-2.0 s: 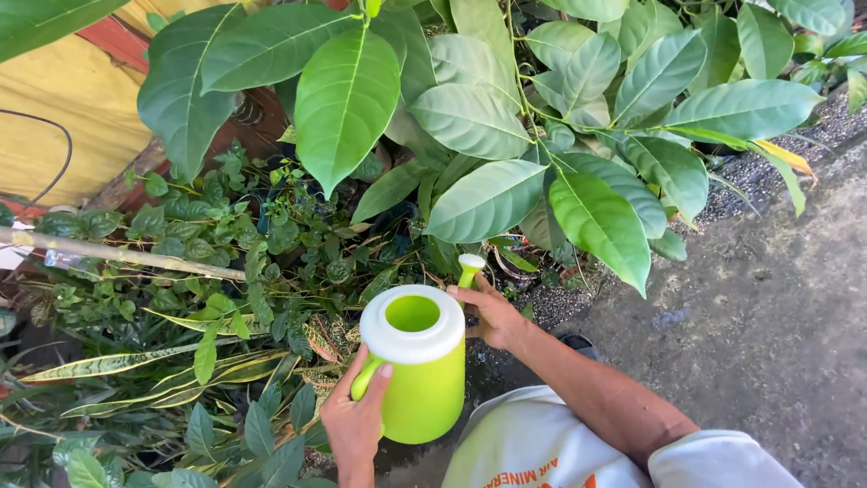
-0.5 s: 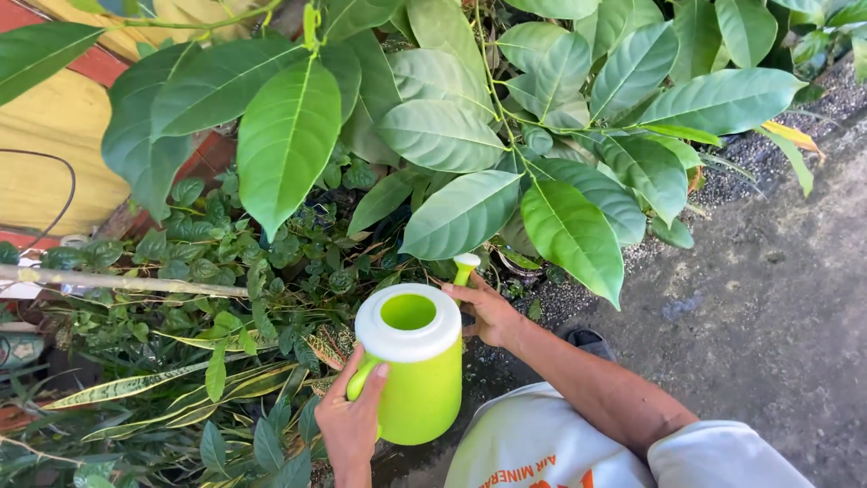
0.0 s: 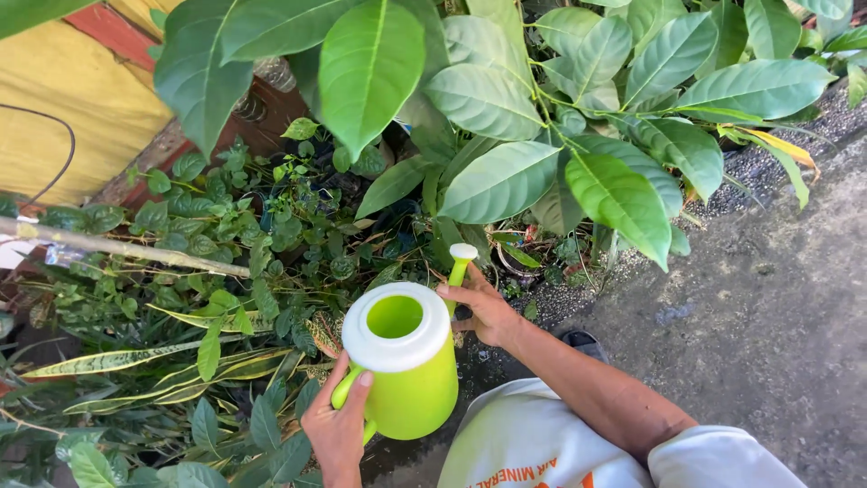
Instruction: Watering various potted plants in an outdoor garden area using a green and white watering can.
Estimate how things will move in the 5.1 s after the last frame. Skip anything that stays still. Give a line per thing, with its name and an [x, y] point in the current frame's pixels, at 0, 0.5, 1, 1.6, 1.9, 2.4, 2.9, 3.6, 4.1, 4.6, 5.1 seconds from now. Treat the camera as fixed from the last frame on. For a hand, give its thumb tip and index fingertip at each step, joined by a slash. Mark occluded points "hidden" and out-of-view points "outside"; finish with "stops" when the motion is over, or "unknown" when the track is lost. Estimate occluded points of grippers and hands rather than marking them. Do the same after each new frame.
green and white watering can: [405, 363] [403, 369] [406, 371] [356, 397] [339, 412] [330, 429] [332, 416] [317, 424] [320, 440] [333, 432] [320, 448]
left hand: [366, 374]/[342, 351] [363, 383]/[338, 360] [373, 375]/[352, 349] [317, 417]/[299, 393] [296, 436]/[277, 414] [288, 446]/[272, 425] [291, 429]/[280, 407] [280, 447]/[267, 428] [281, 455]/[267, 438] [290, 447]/[276, 425] [281, 470]/[267, 454]
right hand: [442, 290]/[459, 257] [439, 294]/[452, 263] [439, 291]/[450, 269] [381, 320]/[403, 281] [362, 332]/[384, 293] [342, 350]/[365, 319] [347, 343]/[369, 320] [328, 349]/[361, 314] [333, 365]/[360, 332] [344, 353]/[372, 327] [328, 370]/[354, 339]

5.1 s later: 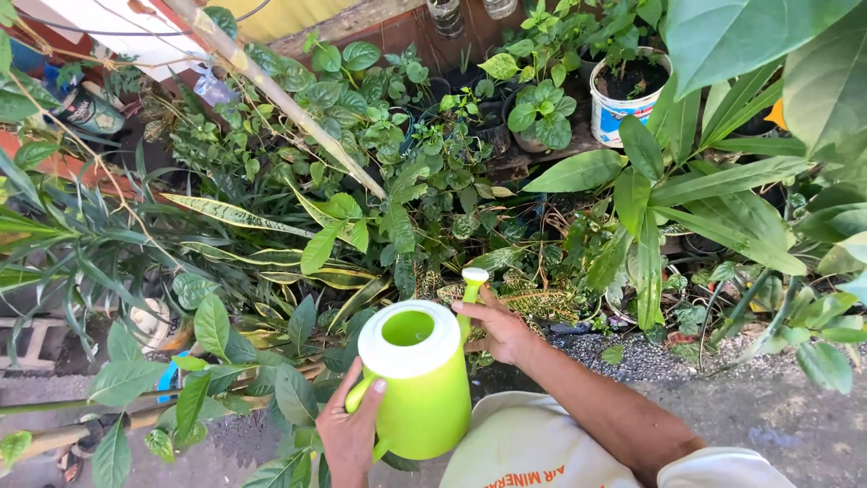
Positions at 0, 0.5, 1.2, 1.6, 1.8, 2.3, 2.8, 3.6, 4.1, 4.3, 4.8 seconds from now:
green and white watering can: [417, 380] [407, 390] [427, 379] [408, 387] [394, 396] [386, 412] [409, 431] [429, 399] [503, 370] [514, 364] [522, 356]
left hand: [380, 385]/[359, 361] [367, 397]/[346, 370] [401, 380]/[381, 347] [372, 391]/[353, 363] [355, 405]/[334, 376] [347, 421]/[327, 391] [379, 434]/[356, 401] [381, 412]/[358, 381] [481, 370]/[455, 337] [499, 359]/[473, 326] [508, 351]/[481, 317]
right hand: [456, 305]/[471, 284] [450, 313]/[458, 290] [466, 304]/[472, 291] [454, 314]/[468, 293] [443, 322]/[467, 298] [437, 338]/[458, 314] [447, 350]/[458, 325] [485, 331]/[498, 298] [549, 303]/[540, 287] [557, 300]/[546, 288] [565, 291]/[552, 279]

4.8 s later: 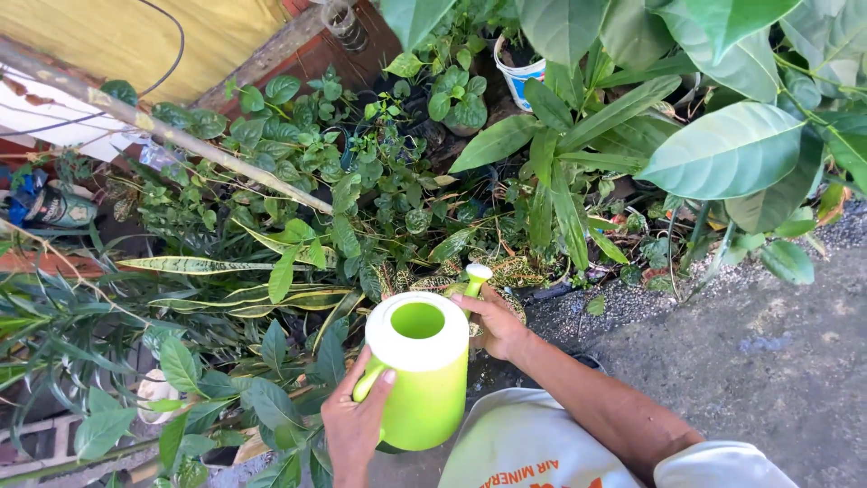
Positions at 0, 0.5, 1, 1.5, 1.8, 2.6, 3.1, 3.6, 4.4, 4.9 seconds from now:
green and white watering can: [420, 371] [399, 384] [392, 391] [377, 408] [356, 440] [352, 452] [365, 445] [401, 414] [473, 339] [466, 333]
left hand: [390, 374]/[368, 344] [362, 396]/[341, 369] [358, 399]/[340, 368] [346, 422]/[327, 390] [330, 473]/[310, 450] [312, 473]/[294, 450] [331, 463]/[313, 439] [369, 438]/[349, 412] [448, 340]/[423, 316] [440, 336]/[414, 311]
right hand: [456, 297]/[457, 284] [436, 308]/[440, 289] [425, 315]/[433, 299] [409, 332]/[421, 309] [372, 368]/[396, 328] [366, 367]/[390, 345] [375, 361]/[399, 336] [426, 338]/[436, 310] [508, 265]/[519, 253] [498, 260]/[500, 247]

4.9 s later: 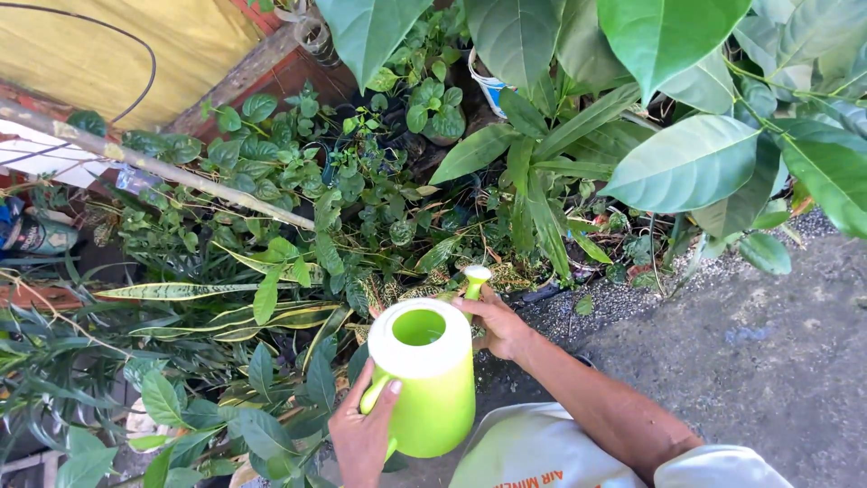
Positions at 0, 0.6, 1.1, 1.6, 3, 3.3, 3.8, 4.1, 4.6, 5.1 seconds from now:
green and white watering can: [425, 378] [413, 383] [417, 375] [420, 363] [411, 353] [412, 352] [399, 358] [390, 362] [403, 360] [411, 359]
left hand: [396, 386]/[372, 359] [377, 400]/[354, 376] [384, 383]/[360, 356] [392, 369]/[370, 340] [382, 351]/[357, 323] [383, 349]/[358, 320] [364, 371]/[342, 344] [353, 381]/[330, 356] [365, 369]/[343, 343] [381, 360]/[358, 332]
right hand: [457, 302]/[462, 285] [444, 308]/[449, 281] [448, 297]/[454, 277] [451, 286]/[457, 271] [439, 274]/[442, 268] [442, 272]/[444, 268] [430, 282]/[444, 255] [418, 286]/[431, 255] [435, 285]/[447, 262] [442, 280]/[459, 265]

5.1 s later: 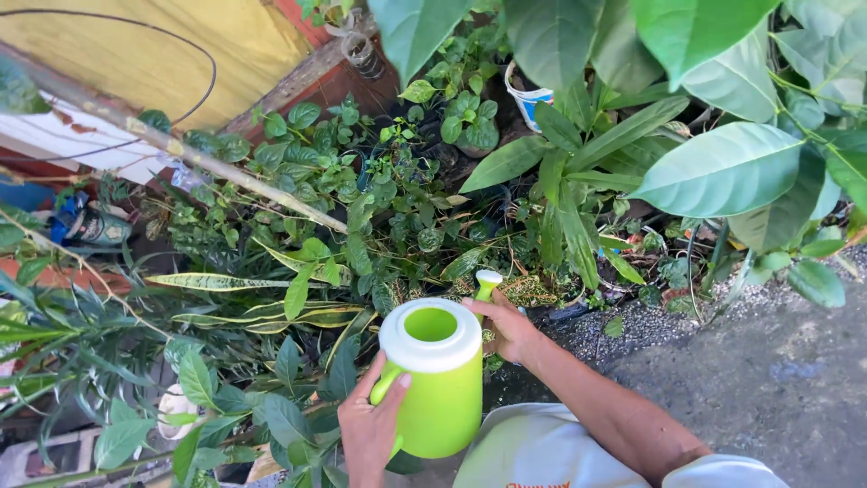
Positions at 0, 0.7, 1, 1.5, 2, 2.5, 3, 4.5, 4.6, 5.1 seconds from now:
green and white watering can: [433, 378] [429, 378] [427, 373] [431, 369] [441, 365] [424, 377] [417, 385] [422, 371] [423, 370] [433, 351]
left hand: [406, 377]/[384, 348] [395, 386]/[374, 359] [390, 383]/[371, 357] [400, 367]/[380, 338] [415, 361]/[392, 333] [387, 394]/[366, 369] [379, 394]/[360, 368] [387, 377]/[367, 350] [387, 375]/[368, 347] [408, 347]/[387, 316]
right hand: [468, 302]/[485, 287] [463, 305]/[477, 283] [461, 301]/[473, 275] [467, 294]/[478, 275] [474, 290]/[483, 277] [455, 307]/[470, 280] [449, 313]/[463, 289] [457, 300]/[475, 277] [457, 298]/[480, 277] [472, 279]/[480, 270]

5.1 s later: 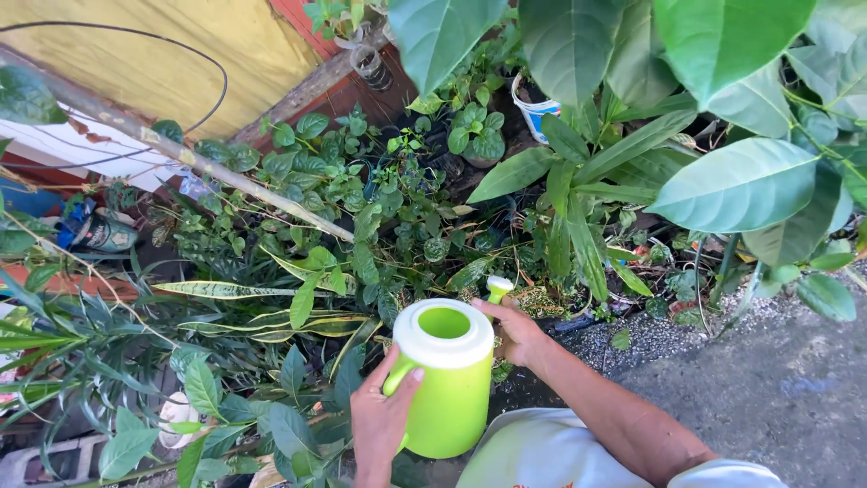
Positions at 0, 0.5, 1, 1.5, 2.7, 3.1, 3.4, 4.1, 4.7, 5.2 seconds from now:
green and white watering can: [443, 378] [441, 379] [435, 390] [428, 407] outside outside outside outside [429, 461] [435, 443]
left hand: [419, 374]/[396, 344] [412, 379]/[389, 350] [399, 399]/[377, 373] [397, 412]/[375, 386] outside outside outside outside [399, 466]/[379, 437] [405, 451]/[386, 423]
right hand: [477, 303]/[484, 295] [471, 304]/[483, 287] [462, 315]/[479, 292] [451, 326]/[458, 317] [422, 414]/[438, 378] [414, 430]/[448, 394] [411, 421]/[443, 395] [415, 410]/[452, 375] [449, 378]/[457, 369] [460, 366]/[483, 348]

